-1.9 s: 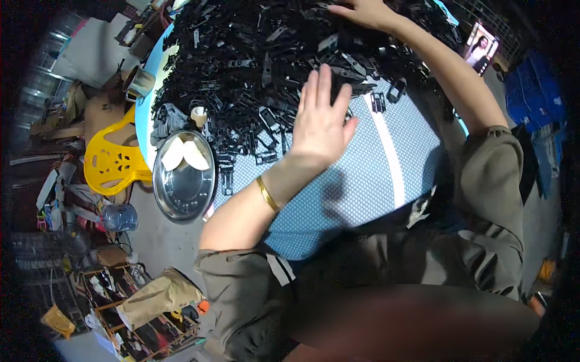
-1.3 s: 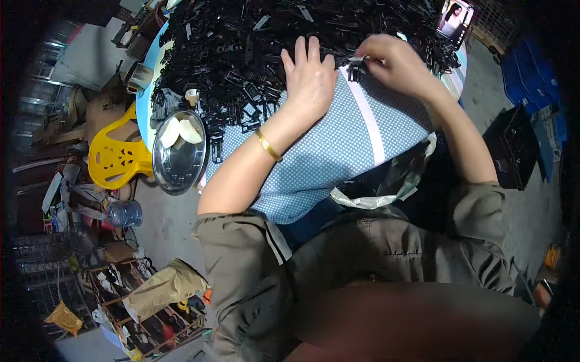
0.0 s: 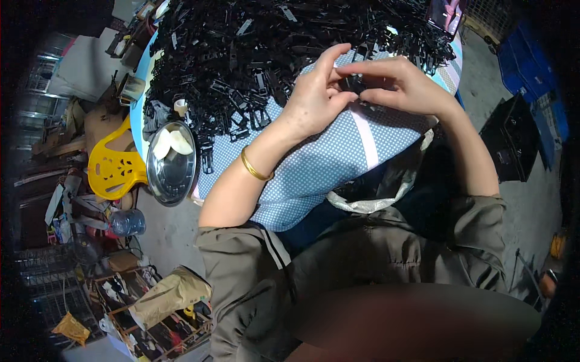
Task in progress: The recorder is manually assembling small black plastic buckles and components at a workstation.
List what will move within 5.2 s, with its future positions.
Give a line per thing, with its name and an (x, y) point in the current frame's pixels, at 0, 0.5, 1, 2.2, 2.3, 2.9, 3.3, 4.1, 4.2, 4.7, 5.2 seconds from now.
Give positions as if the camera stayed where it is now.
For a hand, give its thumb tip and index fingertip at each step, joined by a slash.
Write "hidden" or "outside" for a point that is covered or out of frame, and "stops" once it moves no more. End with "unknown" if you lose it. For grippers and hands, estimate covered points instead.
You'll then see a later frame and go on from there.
black plastic buckle: (352, 83) (326, 67) (335, 66) (358, 92) (352, 84) (349, 81) (344, 81) (360, 130) stops
small black plastic clip: (348, 74) (348, 74) (348, 74) (348, 74) (348, 74) (348, 74) (348, 74) (348, 74) (352, 74) (351, 58) (349, 69)
left hand: (349, 97)/(344, 50) (326, 67)/(322, 61) (318, 64)/(328, 56) (343, 86)/(349, 80) (337, 81)/(343, 75) (334, 80)/(339, 71) (344, 80)/(343, 63) (286, 72)/(290, 59) (287, 63)/(287, 52) (325, 73)/(323, 53) (338, 82)/(338, 67)
right hand: (370, 96)/(345, 66) (376, 61)/(367, 52) (351, 62)/(356, 62) (375, 62)/(355, 50) (378, 60)/(360, 44) (366, 87)/(352, 69) (358, 86)/(345, 58) (359, 96)/(355, 81) (354, 81)/(351, 61) (362, 63)/(351, 46) (357, 74)/(348, 57)

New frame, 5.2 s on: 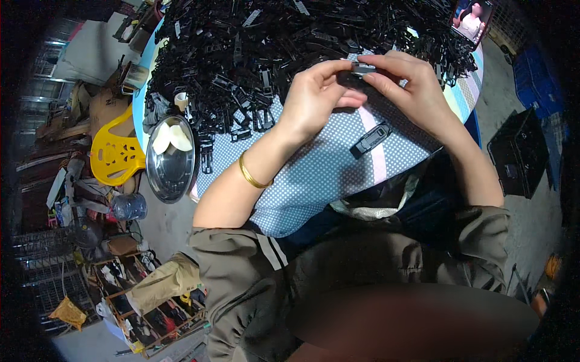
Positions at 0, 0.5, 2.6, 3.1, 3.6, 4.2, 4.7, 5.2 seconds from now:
black plastic buckle: (350, 75) (353, 74) (345, 79) (357, 85) (370, 124) stops
black plastic buckle: hidden hidden hidden hidden hidden (320, 41) (321, 52) (336, 71)
left hand: (351, 85)/(352, 67) (342, 75)/(349, 63) (348, 77)/(347, 63) (363, 87)/(359, 62) (332, 62)/(328, 40) (316, 55)/(310, 37) (306, 55)/(307, 40) (325, 67)/(328, 59)
right hand: (373, 78)/(364, 58) (373, 81)/(369, 63) (365, 88)/(360, 67) (379, 92)/(372, 78) (387, 56)/(389, 42) (372, 85)/(366, 72) (368, 82)/(371, 76) (373, 55)/(371, 64)

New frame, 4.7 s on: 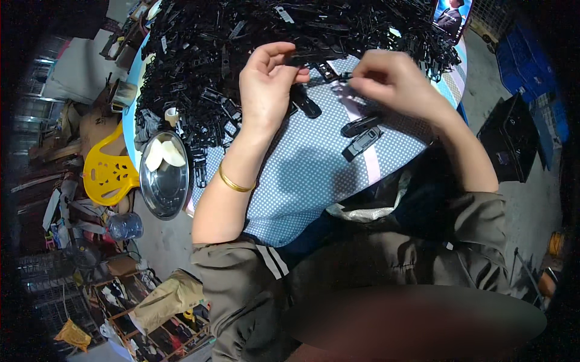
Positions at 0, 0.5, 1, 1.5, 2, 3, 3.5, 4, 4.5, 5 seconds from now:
black plastic buckle: (308, 59) (324, 76) (333, 69) (348, 80) (338, 69) (330, 76) (345, 76) (360, 118) stops
left hand: (294, 62)/(294, 48) (314, 73)/(316, 65) (328, 75)/(324, 49) (333, 76)/(336, 63) (318, 72)/(326, 60) (338, 78)/(335, 57) (307, 70)/(296, 34) (333, 95)/(333, 85) (331, 95)/(332, 83) (320, 76)/(329, 75)
right hand: (357, 85)/(359, 79) (359, 58)/(358, 66) (356, 68)/(366, 72) (354, 9)/outside (351, 55)/(345, 48) (344, 76)/(340, 67) (362, 79)/(355, 70) (414, 43)/(413, 35) (395, 52)/(387, 41) (381, 43)/(378, 37)

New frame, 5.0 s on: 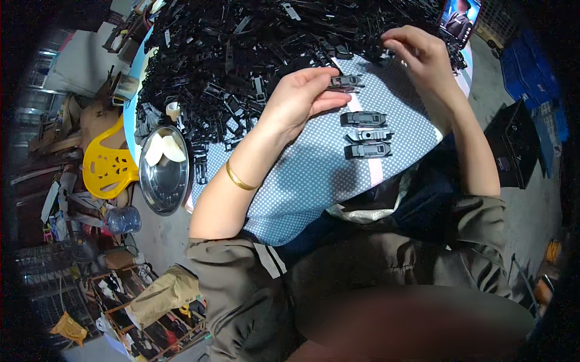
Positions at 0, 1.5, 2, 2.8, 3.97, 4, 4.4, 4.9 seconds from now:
black plastic buckle: (343, 82) (344, 84) (339, 76) (347, 79) (341, 75) (342, 75) (365, 108) (380, 108)
left hand: (326, 75)/(335, 75) (337, 78)/(340, 73) (326, 71)/(337, 68) (329, 76)/(340, 69) (342, 77)/(337, 52) (342, 78)/(338, 51) (374, 119)/(373, 95) (302, 69)/(300, 62)
right hand: (389, 45)/(386, 38) (374, 35)/(363, 19) (361, 21)/(355, 2) (359, 62)/(367, 61) (363, 82)/(352, 72) (364, 83)/(354, 74) (400, 39)/(397, 28) (373, 66)/(368, 56)

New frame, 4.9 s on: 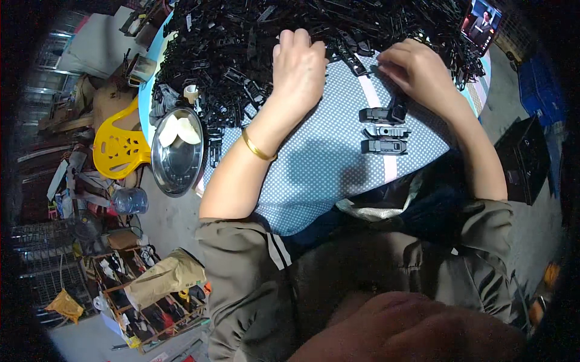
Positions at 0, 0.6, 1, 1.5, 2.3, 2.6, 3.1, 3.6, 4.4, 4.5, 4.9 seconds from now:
black plastic buckle: hidden (327, 38) (345, 68) (349, 70) (357, 68) (360, 65) (357, 69) (353, 63) (358, 70) (357, 69) (353, 68)
left hand: (323, 62)/(320, 55) (334, 47)/(321, 27) (355, 82)/(357, 63) (352, 81)/(348, 63) (355, 76)/(350, 53) (356, 70)/(352, 51) (352, 69)/(349, 54) (337, 61)/(343, 52) (355, 78)/(351, 56) stops
right hand: (393, 65)/(388, 55) (417, 55)/(411, 41) (424, 64)/(413, 51) (419, 59)/(410, 46) (386, 62)/(388, 54) (384, 64)/(388, 56) (375, 34)/(378, 18) outside (375, 71)/(377, 64) (377, 71)/(376, 64) (373, 73)/(372, 64)

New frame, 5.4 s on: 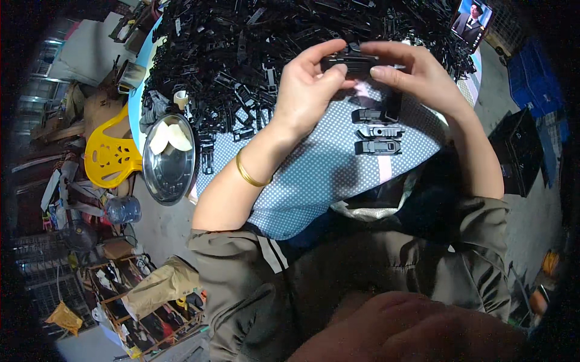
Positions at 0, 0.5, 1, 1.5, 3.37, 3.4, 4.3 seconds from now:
black plastic buckle: (350, 66) (374, 93) (358, 149) stops
black plastic buckle: hidden hidden hidden (337, 66) (339, 69) (339, 67) (356, 70)
left hand: (343, 68)/(342, 46) (372, 101)/(378, 79) (343, 80)/(356, 66) (343, 65)/(340, 50) (330, 56)/(335, 56) (329, 56)/(334, 55) (345, 71)/(349, 59)
right hand: (376, 68)/(368, 43) (431, 45)/(414, 42) (418, 90)/(417, 76) (396, 56)/(386, 44) (415, 87)/(409, 73) (416, 88)/(410, 74) (377, 75)/(375, 63)

